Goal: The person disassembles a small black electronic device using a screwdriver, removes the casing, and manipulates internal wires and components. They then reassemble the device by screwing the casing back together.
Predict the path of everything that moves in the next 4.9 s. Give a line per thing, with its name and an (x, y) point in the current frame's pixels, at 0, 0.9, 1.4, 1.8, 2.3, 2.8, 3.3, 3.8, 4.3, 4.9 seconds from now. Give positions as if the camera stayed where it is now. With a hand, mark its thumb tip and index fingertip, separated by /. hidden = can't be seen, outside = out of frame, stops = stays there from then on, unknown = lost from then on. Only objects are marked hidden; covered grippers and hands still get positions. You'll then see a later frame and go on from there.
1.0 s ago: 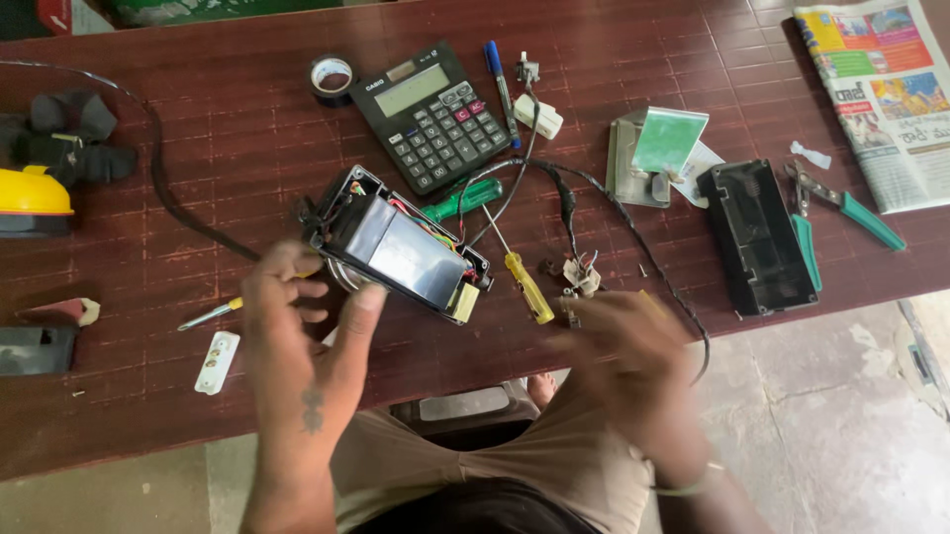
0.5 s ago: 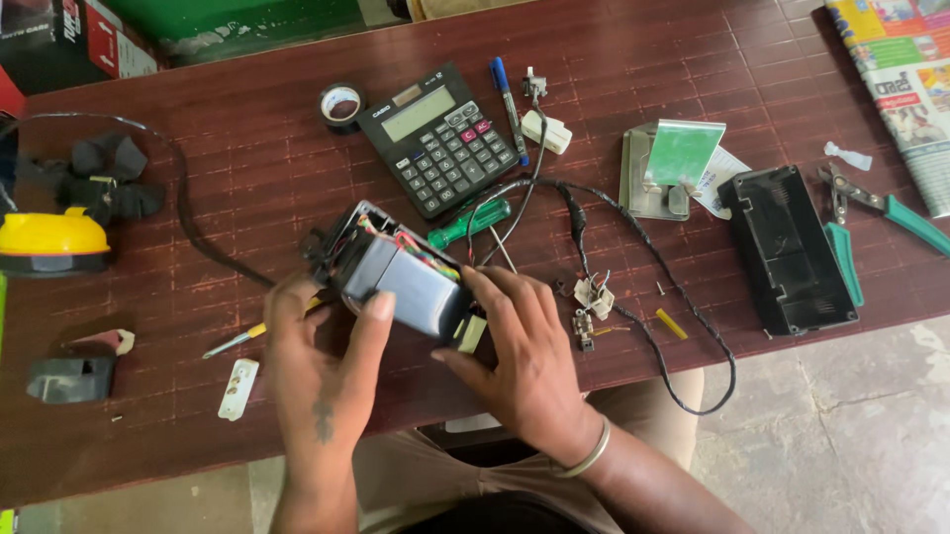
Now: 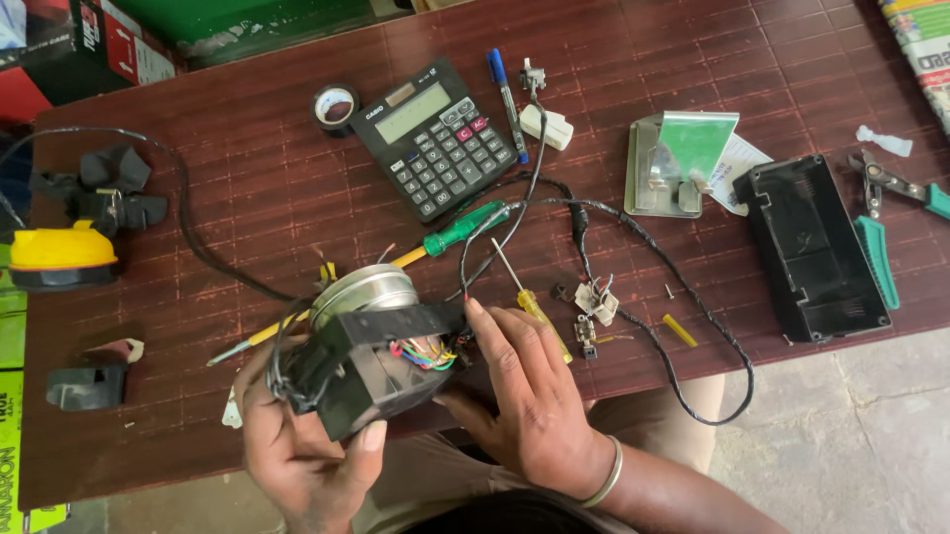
black electronic device with round metal rim and battery: (371, 350) (366, 337) (364, 343) (375, 333) (374, 336) (353, 331) (352, 346) (351, 357) (362, 400) (384, 404)
left hand: (380, 424)/(305, 350) (382, 406)/(309, 333) (356, 420)/(324, 327) (358, 377)/(339, 327) (364, 376)/(334, 332) (359, 378)/(284, 305) (380, 408)/(348, 298) (384, 417)/(348, 295) (375, 445)/(354, 329) (391, 500)/(270, 362)
right hand: (446, 400)/(476, 302) (449, 399)/(469, 314) (404, 437)/(450, 346) (390, 403)/(440, 343) (387, 399)/(437, 346) (409, 371)/(428, 283) (421, 395)/(410, 302) (421, 413)/(413, 318) (429, 445)/(431, 348) (448, 452)/(469, 371)

